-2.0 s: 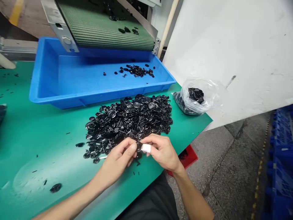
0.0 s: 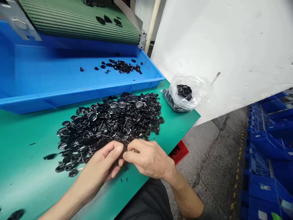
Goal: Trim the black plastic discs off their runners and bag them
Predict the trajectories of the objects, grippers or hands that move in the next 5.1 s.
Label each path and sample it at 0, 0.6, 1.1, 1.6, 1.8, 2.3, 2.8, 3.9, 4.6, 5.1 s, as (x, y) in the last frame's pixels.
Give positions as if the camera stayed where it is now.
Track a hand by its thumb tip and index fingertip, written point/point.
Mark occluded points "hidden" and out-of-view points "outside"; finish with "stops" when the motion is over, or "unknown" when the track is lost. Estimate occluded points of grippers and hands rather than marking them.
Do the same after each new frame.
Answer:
handful of black plastic discs: hidden (118, 170) (114, 172) (117, 170) (117, 170) (112, 159) (121, 166) (120, 171) (120, 171) (123, 163)
black plastic disc: (125, 150) (124, 155) (120, 160) (122, 157) (121, 156) hidden hidden hidden hidden hidden
black plastic disc: hidden hidden hidden hidden hidden hidden (143, 139) (129, 151) (124, 158) (129, 151)
left hand: (125, 144)/(124, 156) (127, 149)/(123, 168) (122, 149)/(117, 170) (121, 148)/(122, 158) (121, 148)/(124, 158) (125, 145)/(124, 143) (129, 146)/(132, 152) (129, 152)/(123, 173) (128, 150)/(123, 175) (131, 148)/(132, 157)
right hand: (131, 154)/(126, 158) (126, 157)/(120, 150) (125, 156)/(118, 154) (156, 131)/(149, 128) (169, 120)/(166, 116) (165, 122)/(158, 118) (148, 135)/(141, 132) (132, 158)/(125, 147) (125, 159)/(121, 153) (158, 135)/(149, 129)

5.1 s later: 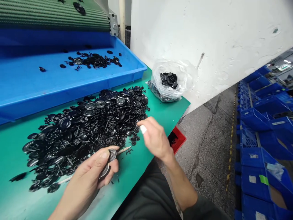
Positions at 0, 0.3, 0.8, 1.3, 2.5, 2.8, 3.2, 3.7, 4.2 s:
handful of black plastic discs: (105, 169) (99, 167) (95, 170) (99, 175) (103, 173) (102, 174) (96, 169) (95, 174) (97, 172)
black plastic disc: hidden hidden hidden (111, 155) (110, 158) (109, 159) (105, 152) hidden hidden
black plastic disc: hidden hidden hidden hidden (118, 103) (121, 105) (120, 116) (118, 126) (108, 153)
left hand: (113, 151)/(117, 159) (107, 149)/(112, 150) (93, 146)/(113, 151) (104, 153)/(111, 163) (109, 151)/(111, 164) (108, 151)/(113, 163) (101, 151)/(110, 144) (102, 149)/(103, 158) (105, 149)/(108, 163)
right hand: (144, 131)/(134, 127) (152, 126)/(145, 123) (146, 126)/(133, 124) (116, 151)/(107, 151) (132, 104)/(115, 99) (131, 103)/(120, 104) (125, 120)/(117, 112) (126, 126)/(112, 122) (120, 150)/(106, 149)

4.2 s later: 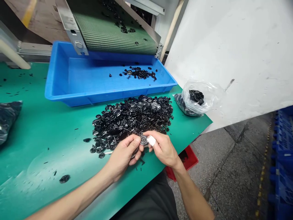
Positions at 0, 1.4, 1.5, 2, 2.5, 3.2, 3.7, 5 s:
handful of black plastic discs: (135, 152) (136, 151) (133, 148) (132, 152) (135, 157) (134, 159) (85, 157) (115, 168)
black plastic disc: (144, 141) (140, 147) (138, 142) hidden hidden hidden hidden hidden
black plastic disc: hidden hidden hidden (146, 137) (145, 148) (142, 150) hidden hidden
left hand: (143, 137)/(141, 148) (141, 137)/(144, 142) (139, 135)/(143, 139) (139, 133)/(140, 143) (145, 142)/(142, 152) (144, 143)/(140, 155) (96, 135)/(101, 137) (124, 150)/(121, 167)
right hand: (151, 142)/(142, 137) (152, 138)/(146, 134) (155, 133)/(148, 127) (153, 134)/(145, 136) (148, 149)/(144, 146) (148, 147)/(143, 145) (128, 134)/(120, 136) (127, 158)/(121, 152)

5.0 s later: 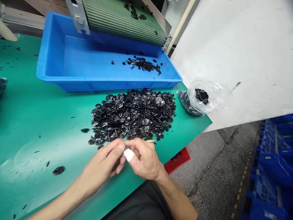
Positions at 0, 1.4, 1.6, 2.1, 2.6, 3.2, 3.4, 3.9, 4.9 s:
handful of black plastic discs: (117, 162) (113, 153) (110, 154) (115, 153) (113, 152) (117, 156) (121, 158) (120, 158) (123, 159)
black plastic disc: hidden hidden hidden hidden hidden (144, 125) (138, 134) (141, 131) (132, 146)
left hand: (128, 143)/(122, 161) (123, 138)/(127, 139) (119, 132)/(119, 144) (125, 135)/(128, 137) (113, 129)/(123, 140) (127, 135)/(131, 138) (132, 139)/(133, 143) (132, 138)/(132, 144) (133, 140)/(129, 150)
right hand: (130, 152)/(123, 146) (147, 130)/(143, 126) (158, 128)/(148, 123) (148, 124)/(142, 122) (149, 122)/(142, 117) (150, 124)/(144, 119) (143, 132)/(135, 130) (150, 131)/(141, 130) (137, 148)/(129, 140)

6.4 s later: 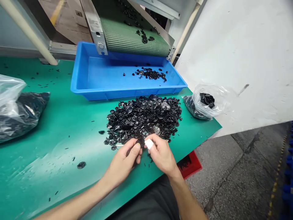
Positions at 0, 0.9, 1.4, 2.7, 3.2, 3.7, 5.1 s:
handful of black plastic discs: (136, 153) (127, 155) (125, 155) (123, 161) (131, 156) (160, 116) hidden
black plastic disc: (141, 142) (133, 141) (128, 141) hidden hidden hidden hidden
left hand: (143, 144)/(141, 154) (135, 141)/(137, 149) (128, 139)/(132, 142) (134, 142)/(128, 156) (137, 141)/(133, 150) (169, 109)/(164, 120) (169, 95)/(171, 97)
right hand: (148, 143)/(144, 144) (143, 141)/(135, 137) (144, 138)/(132, 134) (131, 154)/(128, 146) (136, 150)/(131, 140) (163, 120)/(159, 114) (172, 113)/(169, 108)

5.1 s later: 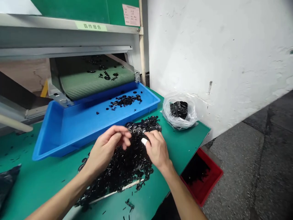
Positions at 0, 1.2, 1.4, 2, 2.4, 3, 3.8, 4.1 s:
black plastic disc: (144, 137) (129, 168) (124, 179) (121, 196) (128, 194) hidden hidden hidden
left hand: (124, 133)/(129, 133) (124, 173)/(128, 170) (122, 178)/(127, 174) (119, 188)/(121, 185) (124, 185)/(130, 182) (144, 198)/(152, 201) unknown
right hand: (146, 141)/(141, 136) (131, 170)/(126, 163) (132, 177)/(125, 176) (126, 202)/(116, 196) (137, 189)/(127, 187) (147, 127)/(139, 128) (146, 120)/(140, 119) (144, 122)/(140, 120)

